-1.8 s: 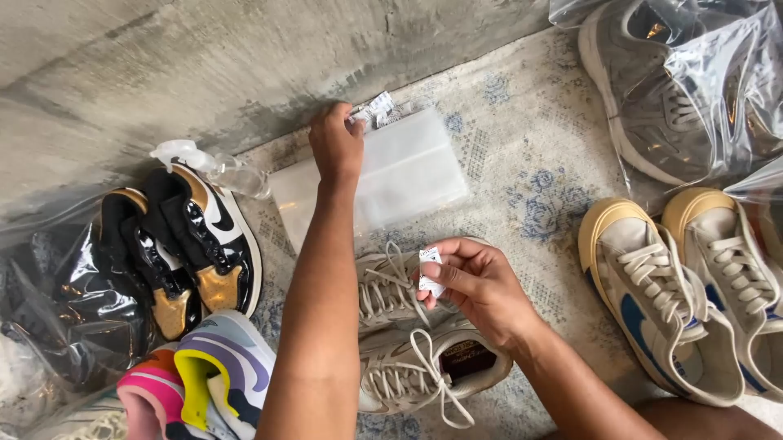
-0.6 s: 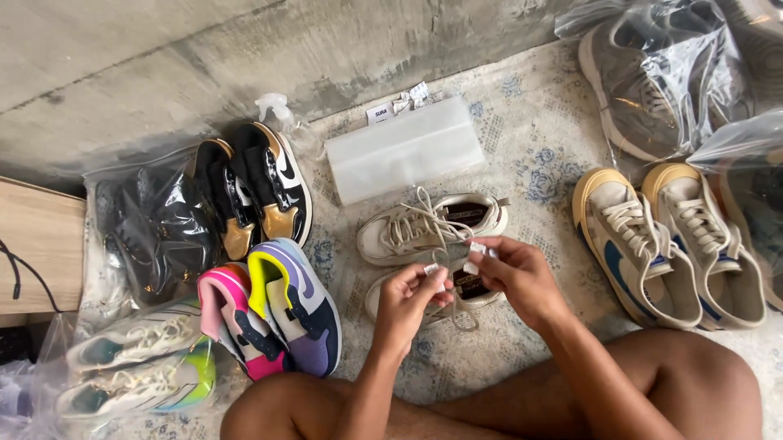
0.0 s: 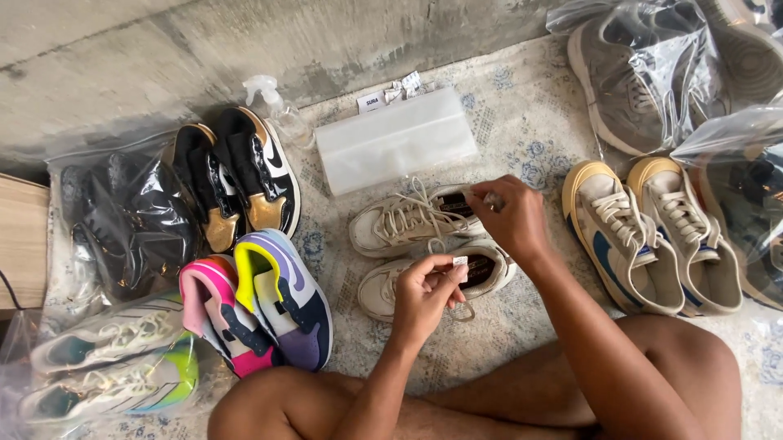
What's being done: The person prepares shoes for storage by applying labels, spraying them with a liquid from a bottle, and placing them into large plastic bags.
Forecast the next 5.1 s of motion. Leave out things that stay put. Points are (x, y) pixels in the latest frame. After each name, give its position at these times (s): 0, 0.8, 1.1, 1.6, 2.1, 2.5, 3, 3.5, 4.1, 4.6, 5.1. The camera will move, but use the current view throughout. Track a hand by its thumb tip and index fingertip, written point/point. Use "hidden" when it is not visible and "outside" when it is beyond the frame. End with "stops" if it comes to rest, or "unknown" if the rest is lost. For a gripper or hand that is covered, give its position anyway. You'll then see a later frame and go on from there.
small white sachet: (489, 200) hidden hidden (496, 247) (479, 260) hidden hidden hidden hidden hidden hidden
small white sachet: (460, 265) (462, 251) (447, 250) (444, 263) (440, 276) (471, 261) (484, 265) hidden hidden hidden hidden
beige lace-up sneaker: (436, 284) (436, 284) (436, 284) (436, 284) (436, 284) (436, 284) (436, 284) (441, 280) (441, 269) (448, 274) (457, 280)
left hand: (462, 271)/(460, 264) (459, 257)/(455, 247) (443, 242)/(445, 242) (449, 183)/(453, 195) (446, 278)/(445, 273) (468, 262)/(465, 255) (447, 280)/(442, 272) (400, 318)/(386, 259) (401, 311)/(365, 255) (401, 324)/(374, 266) (411, 327)/(393, 265)
right hand: (470, 200)/(475, 191) (452, 263)/(456, 238) (468, 262)/(466, 251) (490, 253)/(485, 241) (477, 260)/(478, 248) (468, 278)/(468, 273) (488, 276)/(485, 261) (485, 296)/(475, 239) (509, 291)/(504, 248) (516, 289)/(512, 237) (498, 300)/(490, 233)

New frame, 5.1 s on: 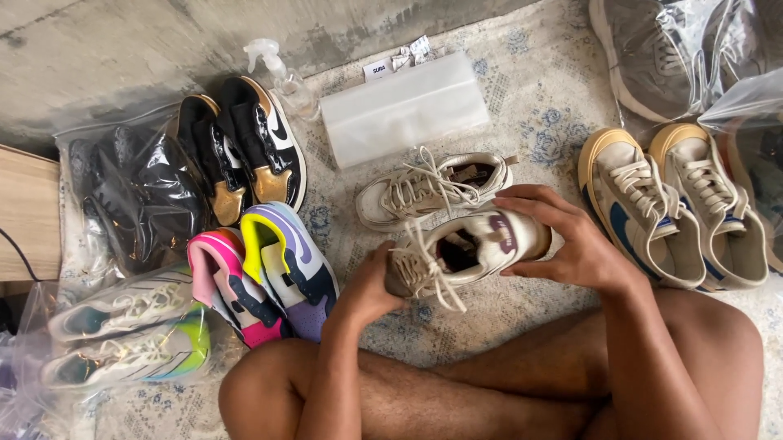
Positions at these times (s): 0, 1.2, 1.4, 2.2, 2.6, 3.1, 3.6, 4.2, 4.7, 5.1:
beige lace-up sneaker: (462, 253) (438, 246) (453, 259) (455, 251) (452, 249) (451, 253) (450, 252) (443, 247) stops
left hand: (415, 300)/(398, 238) (377, 233)/(364, 230) (397, 246)/(389, 259) (377, 225)/(375, 238) (381, 232)/(377, 242) (385, 234)/(374, 243) (349, 226)/(349, 200) (326, 211)/(337, 185) (324, 216)/(327, 190) (319, 207)/(310, 187)
right hand: (505, 273)/(498, 204) (497, 269)/(497, 212) (514, 256)/(522, 239) (526, 251)/(506, 199) (494, 272)/(497, 202) (496, 280)/(497, 208) (526, 191)/(503, 161) (532, 183)/(497, 161) (460, 107)/(445, 91) (284, 92)/(291, 42)

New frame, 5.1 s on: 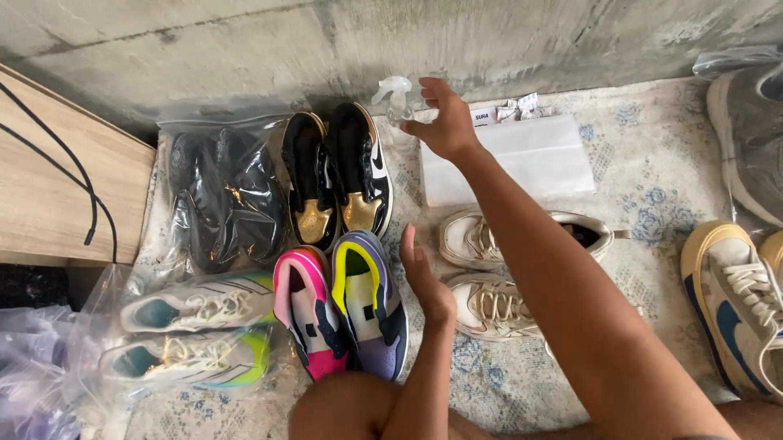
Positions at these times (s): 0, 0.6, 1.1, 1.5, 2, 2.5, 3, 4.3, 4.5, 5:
clear spray bottle: (401, 108) (407, 109) (561, 293) (621, 356) (621, 363) (619, 363) (620, 362) (716, 333) (720, 333) (727, 329)
left hand: (419, 249)/(408, 226) (427, 238)/(411, 224) (517, 290)/(466, 224) (611, 345)/(616, 302) (609, 327)/(606, 298) (618, 338)/(621, 301) (614, 349)/(610, 292) (364, 262)/(401, 194) (372, 258)/(407, 194) (536, 385)/(578, 390)
right hand: (404, 128)/(422, 82) (386, 110)/(400, 108) (554, 271)/(542, 261) (602, 353)/(596, 332) (603, 356)/(595, 337) (597, 355)/(589, 340) (603, 358)/(591, 343) (698, 319)/(710, 309) (697, 317)/(714, 317) (733, 315)/(745, 306)

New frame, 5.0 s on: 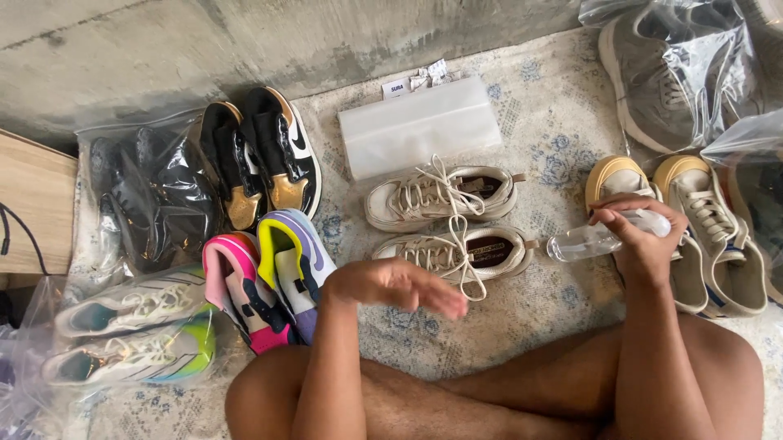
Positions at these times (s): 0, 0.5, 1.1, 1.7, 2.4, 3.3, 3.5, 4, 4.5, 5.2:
clear spray bottle: (602, 236) (604, 239) (591, 229) (587, 230) (513, 274) (493, 270) (492, 271) (506, 296) (505, 289) (446, 221)
left hand: (414, 299)/(458, 300) (401, 385)/(467, 365) (338, 200)/(349, 186) (341, 198)/(352, 187) (490, 245)/(490, 227) (478, 228)/(472, 229) (475, 229)/(471, 233) (496, 243)/(497, 229) (516, 266)/(492, 203) (474, 227)/(466, 205)
right hand: (601, 221)/(610, 212) (594, 222)/(605, 216) (604, 193)/(619, 192) (586, 195)/(608, 187) (484, 264)/(491, 247) (459, 258)/(470, 243) (457, 256)/(469, 242) (497, 266)/(495, 253) (495, 249)/(490, 243) (472, 259)/(466, 207)

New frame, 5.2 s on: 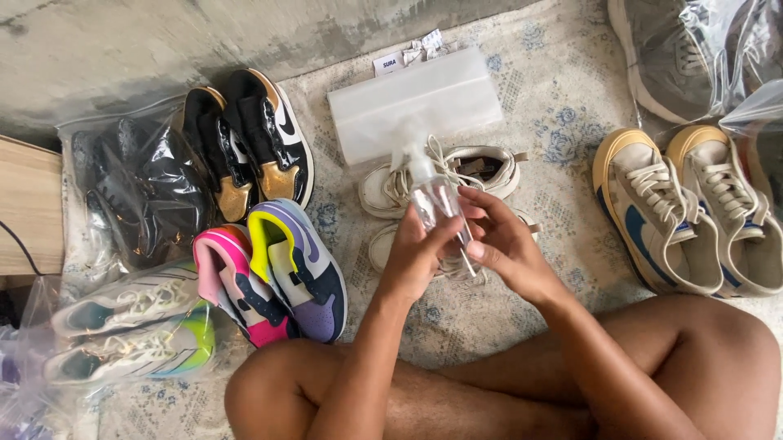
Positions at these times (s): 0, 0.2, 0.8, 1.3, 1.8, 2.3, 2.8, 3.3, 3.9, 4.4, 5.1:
clear spray bottle: (437, 210) (399, 215) (464, 184) (492, 190) (467, 212) (262, 86) (277, 36) (278, 9) stops
left hand: (467, 217)/(460, 190) (372, 191)/(423, 193) (466, 215)/(446, 164) (509, 265)/(479, 180) (458, 216)/(452, 174) (320, 121)/(280, 104) (303, 77)/(277, 60) (318, 89)/(259, 66) (354, 162)/(364, 121) (344, 118)/(353, 103) (326, 86)/(332, 69)
right hand: (466, 251)/(461, 193) (432, 267)/(435, 201) (464, 222)/(468, 178) (509, 198)/(483, 170) (483, 224)/(461, 185) (438, 236)/(422, 214) (432, 227)/(413, 223) (441, 231)/(421, 223) (499, 118)/(487, 87) (475, 86)/(469, 82) (468, 40)/(467, 36)

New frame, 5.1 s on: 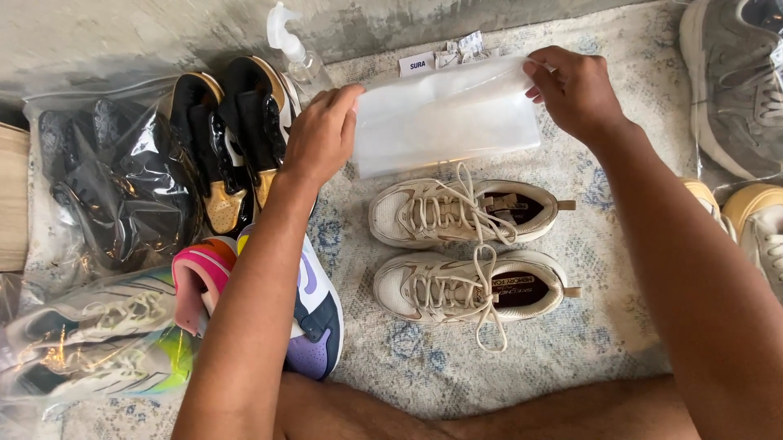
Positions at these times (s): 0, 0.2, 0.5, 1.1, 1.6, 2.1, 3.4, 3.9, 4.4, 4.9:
folded stack of plastic bags: (445, 116) (446, 109) (444, 98) (441, 95) (438, 94) (440, 95) (441, 96) (453, 95) (450, 111) (448, 108)
single clear plastic bag: hidden hidden hidden (468, 123) (467, 122) (481, 128) (534, 125) (531, 131) (532, 133) (568, 131)
left hand: (350, 110)/(359, 90) (378, 134)/(368, 69) (355, 71)/(351, 72) (351, 55)/(347, 59) (345, 60)/(346, 64) (346, 57)/(344, 62) (346, 69)/(347, 60) (402, 141)/(375, 47) (402, 148)/(419, 77) (399, 118)/(413, 103)
right hand: (532, 71)/(530, 65) (529, 56)/(528, 56) (537, 30)/(536, 9) (493, 135)/(526, 90) (515, 126)/(526, 115) (563, 112)/(561, 113) (576, 114)/(566, 114) (566, 120)/(556, 120) (562, 124)/(536, 122) (635, 124)/(634, 129)

